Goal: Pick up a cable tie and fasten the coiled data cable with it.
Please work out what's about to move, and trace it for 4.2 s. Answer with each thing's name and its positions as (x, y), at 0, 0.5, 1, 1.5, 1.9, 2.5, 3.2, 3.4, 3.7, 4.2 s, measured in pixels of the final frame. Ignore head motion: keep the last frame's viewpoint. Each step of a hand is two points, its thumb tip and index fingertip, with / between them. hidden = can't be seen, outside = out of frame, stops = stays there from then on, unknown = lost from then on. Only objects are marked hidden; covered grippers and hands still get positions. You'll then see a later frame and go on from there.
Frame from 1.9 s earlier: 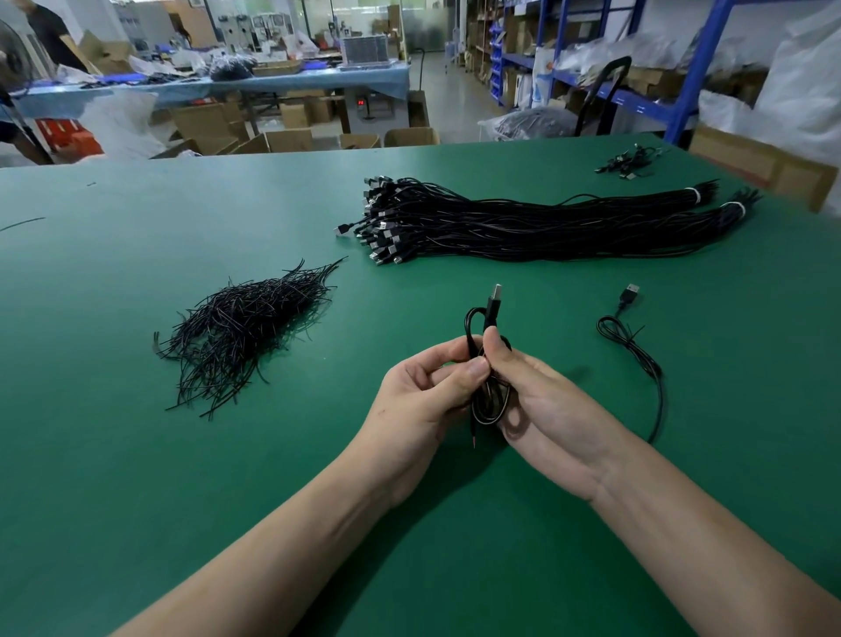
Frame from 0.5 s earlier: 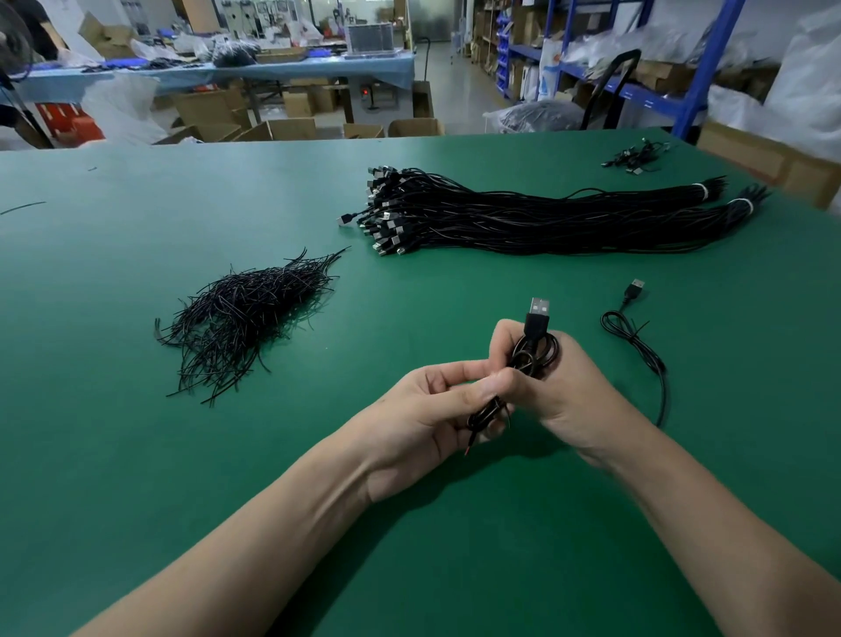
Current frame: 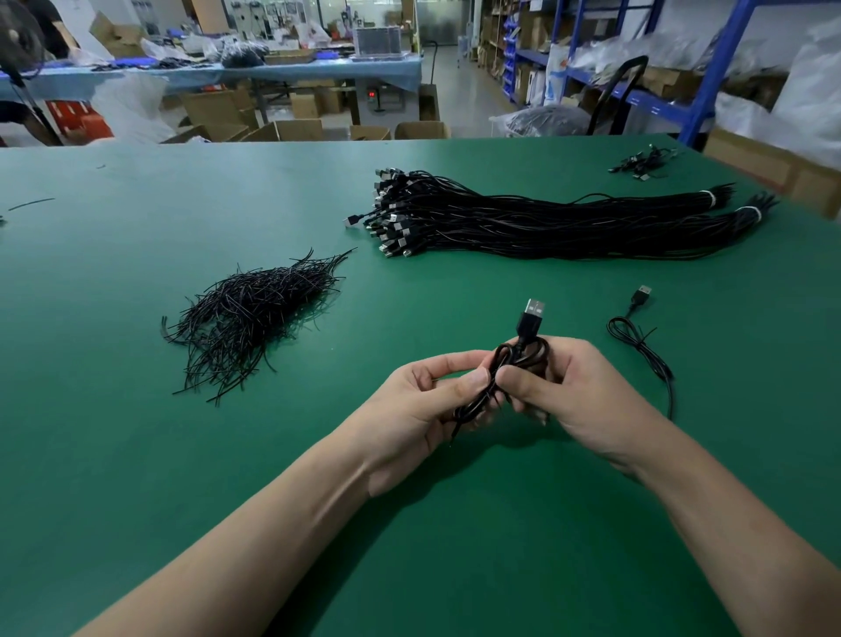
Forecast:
coiled black USB cable: (502, 370) (502, 368) (510, 353) (505, 355) (502, 356) (494, 359) (496, 351) (499, 350) (503, 350) (492, 356)
black twist tie: (494, 387) (495, 394) (501, 377) (490, 365) (485, 358) (478, 362) (476, 350) (483, 349) (505, 365) (492, 354)
left hand: (490, 378)/(508, 366) (485, 377)/(498, 358) (495, 372)/(487, 354) (482, 363)/(478, 358) (473, 356)/(477, 359) (457, 340)/(458, 354) (461, 335)/(463, 350) (480, 353)/(481, 347) (485, 375)/(490, 337) (500, 368)/(477, 348)
right hand: (493, 374)/(482, 379) (487, 367)/(476, 363) (502, 347)/(492, 340) (493, 354)/(482, 348) (492, 355)/(483, 346) (482, 355)/(478, 350) (483, 349)/(479, 339) (493, 345)/(483, 348) (501, 345)/(486, 347) (495, 346)/(473, 353)

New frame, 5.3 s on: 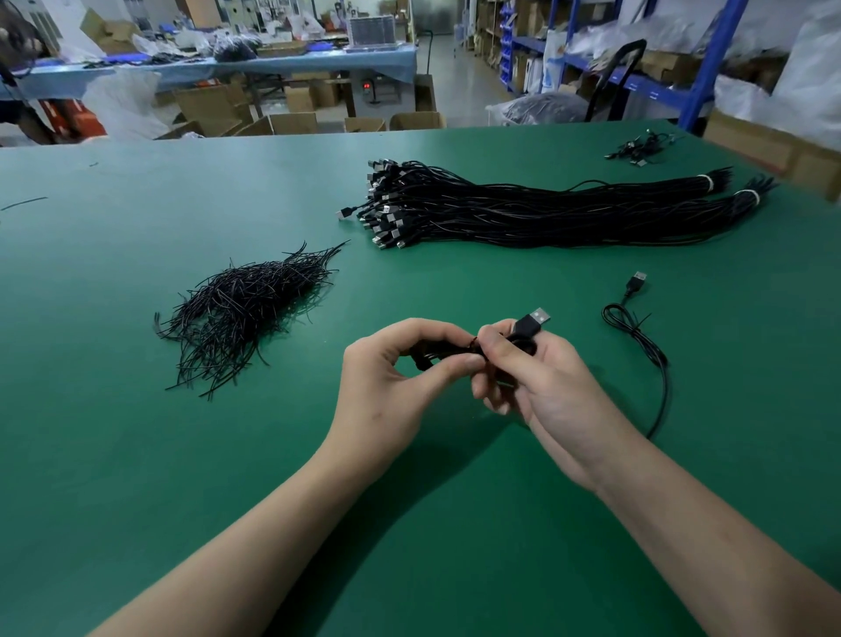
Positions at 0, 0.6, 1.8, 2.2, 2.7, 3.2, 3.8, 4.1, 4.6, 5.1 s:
coiled black USB cable: (476, 349) (473, 354) (477, 357) (488, 366) (488, 368) (484, 370) (478, 373) (479, 371) (478, 383) (477, 383)
black twist tie: (476, 348) (476, 354) (473, 350) (488, 358) (488, 357) (492, 361) (465, 358) (479, 367) (476, 383) (479, 381)
left hand: (477, 360)/(471, 347) (473, 360)/(467, 354) (471, 350)/(447, 364) (475, 361)/(465, 361) (470, 361)/(458, 367) (461, 367)/(473, 367) (478, 366)/(455, 367) (477, 370)/(463, 365) (471, 370)/(464, 372) (469, 350)/(460, 362)
right hand: (479, 329)/(475, 353) (478, 341)/(464, 369) (478, 336)/(491, 374) (477, 345)/(494, 372) (481, 345)/(504, 382) (479, 349)/(499, 382) (476, 356)/(494, 393) (481, 348)/(498, 388) (471, 357)/(494, 400) (469, 354)/(494, 392)

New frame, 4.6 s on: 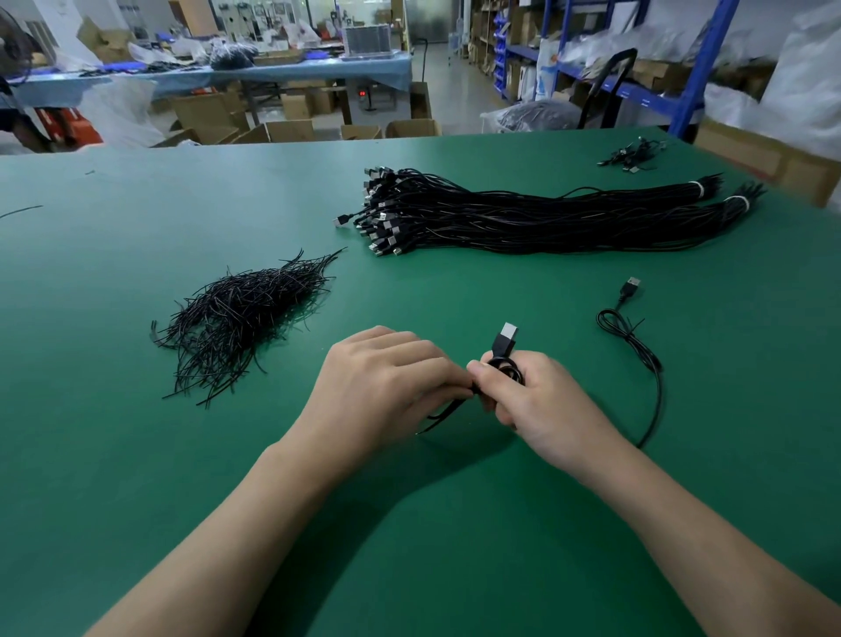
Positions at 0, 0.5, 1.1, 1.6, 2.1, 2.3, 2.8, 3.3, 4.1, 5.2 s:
black twist tie: (473, 389) (476, 387) (458, 373) (453, 375) (457, 364) (455, 365) (465, 356) (477, 359) (467, 361) (458, 374)
left hand: (468, 376)/(461, 378) (466, 356)/(457, 369) (452, 348)/(452, 362) (454, 350)/(452, 368) (457, 369)/(480, 361) (466, 381)/(470, 372) (473, 368)/(473, 370) (475, 369)/(480, 366) (462, 356)/(458, 354) (462, 370)/(461, 385)
right hand: (468, 363)/(492, 405) (466, 360)/(491, 397) (462, 363)/(479, 399) (458, 369)/(471, 409) (462, 367)/(485, 405) (462, 367)/(484, 403) (471, 345)/(482, 390) (477, 345)/(486, 387) (472, 342)/(483, 394) (459, 367)/(490, 408)

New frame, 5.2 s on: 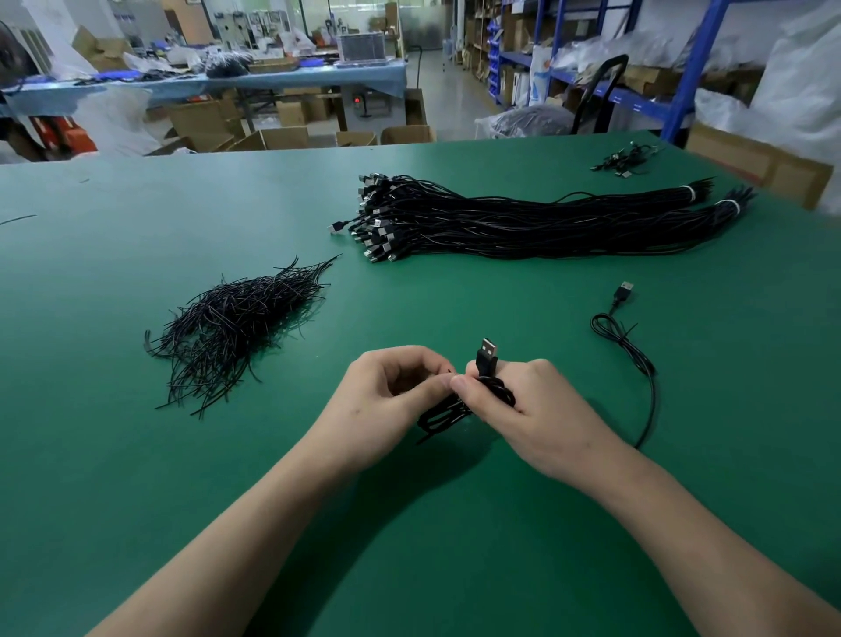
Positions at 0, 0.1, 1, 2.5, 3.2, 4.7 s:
coiled black USB cable: (465, 401) (466, 399) (462, 370) (456, 389) (474, 404) (456, 368)
black twist tie: (452, 381) (454, 378) (447, 355) (445, 372) (473, 390) (449, 364)
left hand: (456, 377)/(456, 392) (457, 375)/(456, 392) (439, 348)/(447, 370) (446, 375)/(455, 365) (456, 380)/(452, 390) (443, 366)/(437, 374)
right hand: (453, 375)/(484, 415) (454, 377)/(486, 414) (457, 369)/(454, 354) (456, 377)/(456, 369) (477, 379)/(469, 389) (482, 342)/(485, 304)

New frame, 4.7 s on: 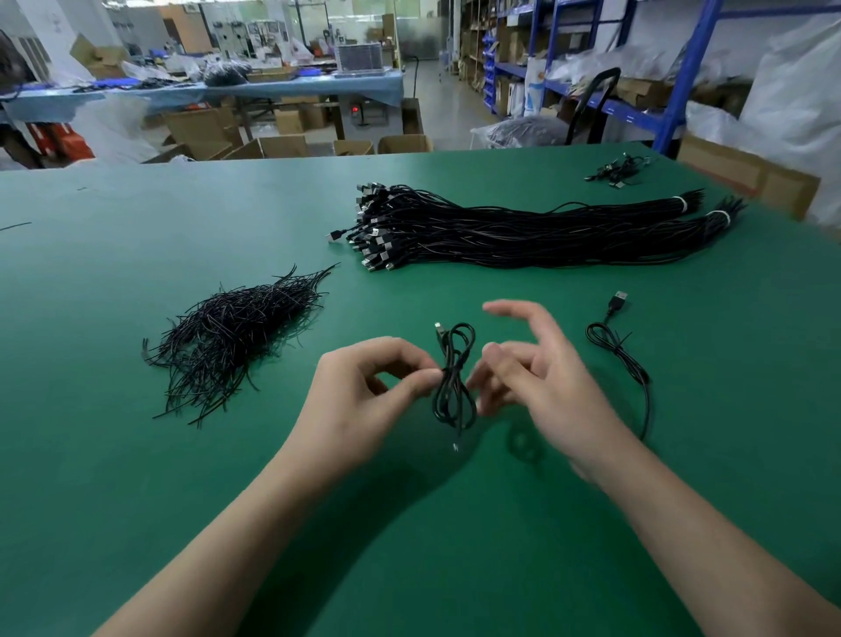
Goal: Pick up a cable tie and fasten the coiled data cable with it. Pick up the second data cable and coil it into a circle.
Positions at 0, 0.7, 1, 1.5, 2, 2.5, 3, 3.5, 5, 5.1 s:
coiled black USB cable: (453, 377) (452, 367) (455, 387) (478, 392) (458, 382) (455, 368) (459, 375) (466, 374) hidden hidden
black twist tie: (447, 373) (447, 366) (446, 386) (468, 386) (451, 387) (449, 369) (454, 378) (457, 375) hidden hidden
left hand: (441, 375)/(434, 383) (434, 362)/(431, 369) (436, 386)/(438, 399) (456, 379)/(452, 383) (448, 390)/(449, 402) (437, 373)/(437, 384) (447, 379)/(442, 391) (452, 378)/(446, 370) (455, 388)/(446, 408) (455, 389)/(446, 407)
right hand: (479, 352)/(482, 314) (458, 365)/(450, 378) (461, 403)/(430, 369) (466, 359)/(478, 372) (459, 393)/(462, 392) (480, 352)/(450, 369) (453, 383)/(456, 387) (458, 371)/(454, 414) (500, 281)/(515, 269) (478, 278)/(487, 260)

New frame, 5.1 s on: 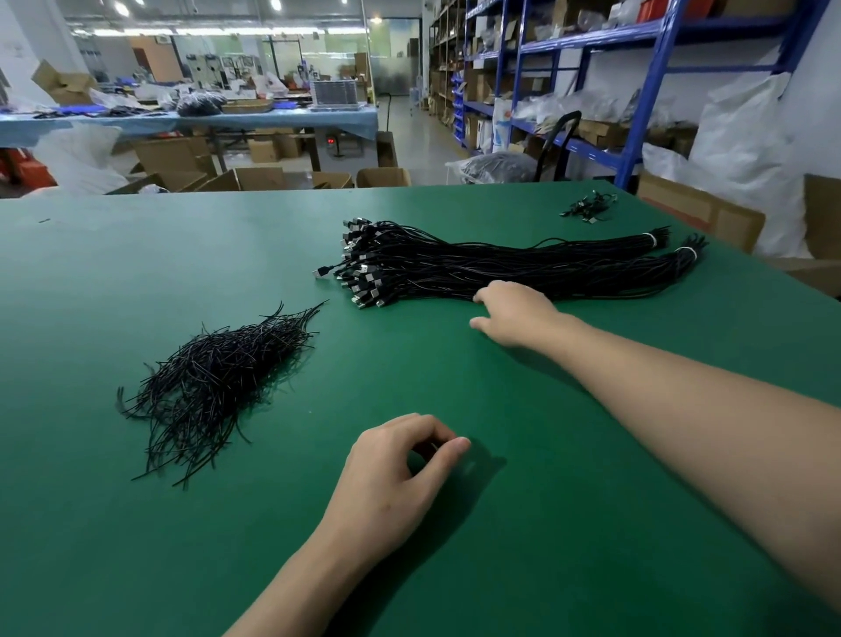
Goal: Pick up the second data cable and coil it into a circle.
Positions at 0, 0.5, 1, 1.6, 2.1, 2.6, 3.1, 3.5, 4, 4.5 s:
long black USB cable: hidden hidden (421, 235) (424, 186) (449, 292) (421, 289) (481, 340) (528, 365) (557, 344) (540, 326)
left hand: (462, 438)/(453, 457) (464, 437)/(454, 456) (459, 432)/(453, 450) (413, 235)/(379, 215) (404, 288)/(423, 309) (331, 297)/(362, 301) (440, 389)/(450, 393) (481, 430)/(461, 430) (519, 347)/(534, 350) (491, 319)/(496, 335)
right hand: (471, 317)/(478, 299) (411, 299)/(421, 285) (417, 219)/(413, 224) (432, 189)/(431, 192) (467, 288)/(466, 291) (472, 294)/(450, 296) (508, 281)/(482, 289) (523, 327)/(516, 363) (502, 339)/(539, 402) (618, 254)/(647, 340)

